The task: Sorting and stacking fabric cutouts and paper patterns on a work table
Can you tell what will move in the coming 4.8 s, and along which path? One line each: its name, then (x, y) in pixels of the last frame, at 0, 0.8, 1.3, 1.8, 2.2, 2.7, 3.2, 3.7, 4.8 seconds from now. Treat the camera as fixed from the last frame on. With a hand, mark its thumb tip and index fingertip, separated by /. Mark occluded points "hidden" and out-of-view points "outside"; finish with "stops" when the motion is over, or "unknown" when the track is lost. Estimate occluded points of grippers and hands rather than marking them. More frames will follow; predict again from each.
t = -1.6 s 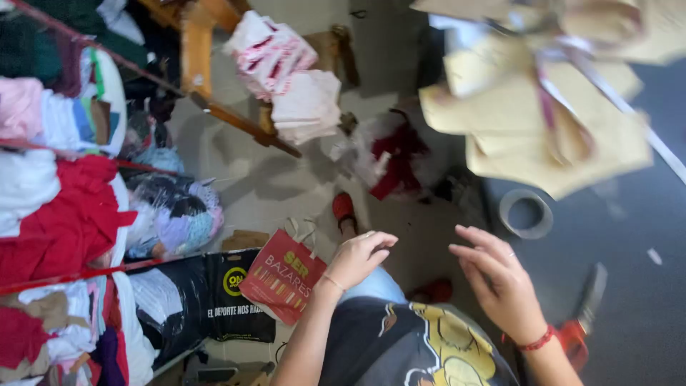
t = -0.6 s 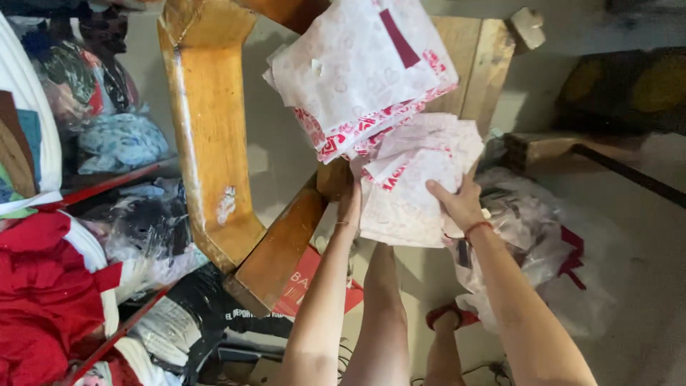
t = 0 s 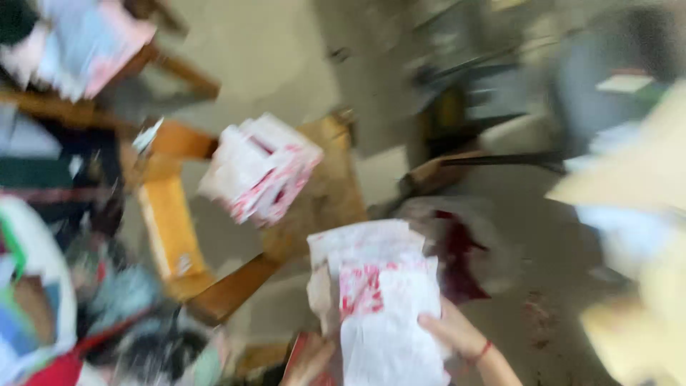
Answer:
stack of white and pink printed fabric cutouts: (381, 306) outside outside outside outside outside outside outside outside
left hand: (339, 335)/(339, 321) outside outside outside outside outside outside outside outside
right hand: (422, 319)/(412, 293) outside outside outside outside outside outside outside outside

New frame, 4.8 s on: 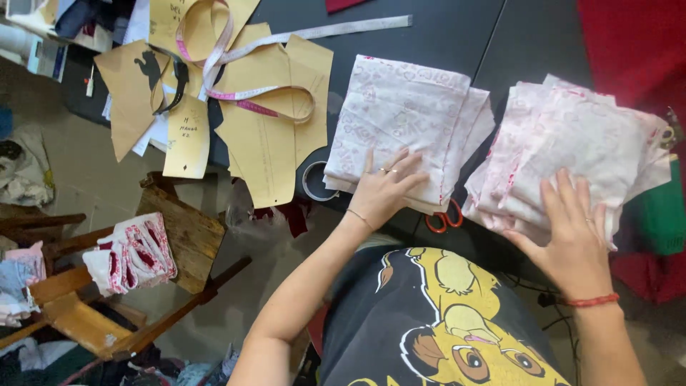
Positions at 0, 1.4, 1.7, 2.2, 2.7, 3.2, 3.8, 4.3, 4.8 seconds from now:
folded white printed fabric cutout: (402, 129) (402, 129) (410, 127) (407, 148) (435, 147) (424, 110) outside (270, 36) (270, 36)
folded white printed fabric cutout: hidden hidden hidden hidden hidden (400, 177) (400, 177) (406, 124) (409, 131)
red fabric rectangle: outside outside outside outside outside outside outside outside (599, 26)
left hand: (403, 199)/(425, 176) (421, 100)/(420, 91) (436, 110)/(413, 91) (412, 236)/(392, 224) (433, 124)/(447, 87) (394, 146)/(400, 130) (257, 32)/(253, 5) (381, 174)/(377, 169) (374, 174)/(376, 165)
right hand: (509, 239)/(543, 183) (354, 1)/outside outside (551, 39)/(533, 38) (532, 156)/(537, 139) (471, 92)/(464, 83) outside outside outside

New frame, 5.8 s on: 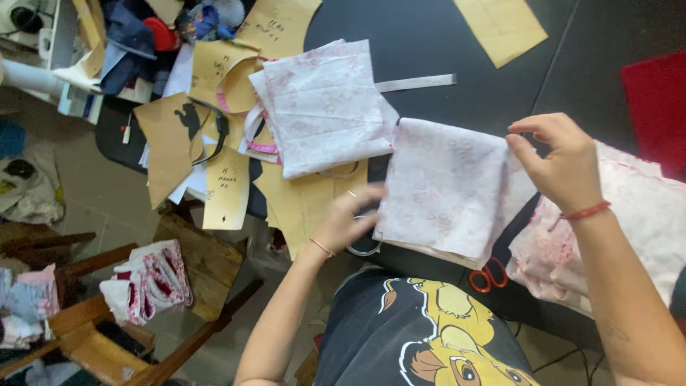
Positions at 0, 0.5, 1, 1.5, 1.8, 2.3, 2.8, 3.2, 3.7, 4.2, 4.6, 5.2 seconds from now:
folded white printed fabric cutout: (324, 107) (322, 91) (487, 175) (462, 197) (479, 204) (455, 199) (421, 193) (424, 189) stops
folded white printed fabric cutout: (445, 191) (450, 191) (549, 173) (549, 173) (549, 173) (529, 174) hidden hidden hidden hidden hidden hidden
rectangular tan paper pattern: (499, 26) (499, 26) (499, 26) (499, 26) (499, 26) (499, 26) (499, 26) (505, 25) (335, 146) (314, 169) stops
left hand: (380, 216)/(387, 195) (317, 140)/(321, 122) (447, 229)/(468, 222) (419, 256)/(447, 254) (437, 273)/(459, 257) (425, 192)/(402, 181) (389, 199)/(363, 157) (370, 176)/(359, 141) (320, 184)/(303, 165) (402, 204)/(411, 186) (640, 294)/(683, 282) (659, 295)/(685, 290)
right hand: (511, 137)/(510, 133) (483, 233)/(488, 231) (554, 168)/(509, 158) (484, 240)/(519, 200) (505, 273)/(514, 246) (526, 284)/(524, 270) (514, 67)/(537, 51) (524, 47)/(539, 40) (357, 199)/(364, 186) (551, 267)/(582, 251) outside outside

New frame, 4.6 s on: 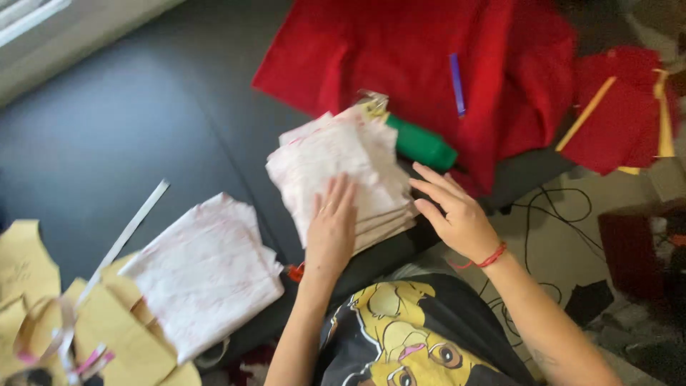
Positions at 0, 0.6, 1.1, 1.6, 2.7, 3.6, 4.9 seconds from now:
red fabric rectangle: (611, 127) (611, 127) outside (618, 129) (517, 107) stops
rectangular tan paper pattern: (586, 114) (586, 114) (586, 114) (590, 126) (504, 101) (519, 80) (519, 80)
folded white printed fabric cutout: hidden hidden hidden hidden hidden (349, 166) (288, 99)
left hand: (352, 210)/(356, 182) (362, 199)/(370, 182) (361, 200)/(370, 180) (362, 199)/(370, 181) (355, 210)/(362, 190) (397, 158)/(410, 138) (266, 87)/(277, 107)
right hand: (415, 203)/(405, 181) (606, 159)/(603, 156) outside (587, 179)/(600, 146) (498, 151)/(501, 136) stops

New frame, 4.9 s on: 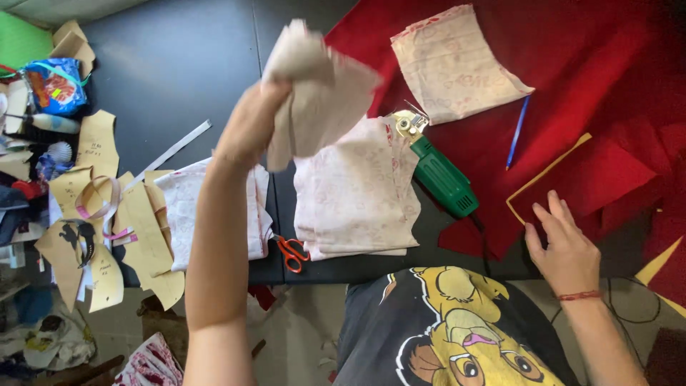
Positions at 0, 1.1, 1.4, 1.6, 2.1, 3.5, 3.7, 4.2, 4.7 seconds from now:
red fabric rectangle: (579, 184) (585, 202) (571, 215) (517, 194) (325, 205) hidden hidden hidden hidden
folded white printed fabric cutout: (314, 94) (454, 67) stops
folded white printed fabric cutout: (356, 184) (366, 182) (362, 187) (356, 193) (353, 270) (227, 159) (173, 162) (208, 212) (208, 212)
left hand: (282, 82)/(295, 101) (328, 150)/(315, 146) (325, 151)/(321, 152) (330, 173)/(323, 170) (335, 321)/(337, 318) (147, 182)/(154, 161) (142, 215)/(136, 188) (338, 231)/(348, 212) (374, 231)/(379, 195)
right hand: (534, 223)/(536, 207) (635, 204)/(626, 191) (592, 214)/(605, 195) (558, 189)/(571, 177) (360, 241)/(337, 232) (443, 224)/(441, 216) (438, 234)/(436, 227) (500, 231)/(506, 222) (663, 287)/outside

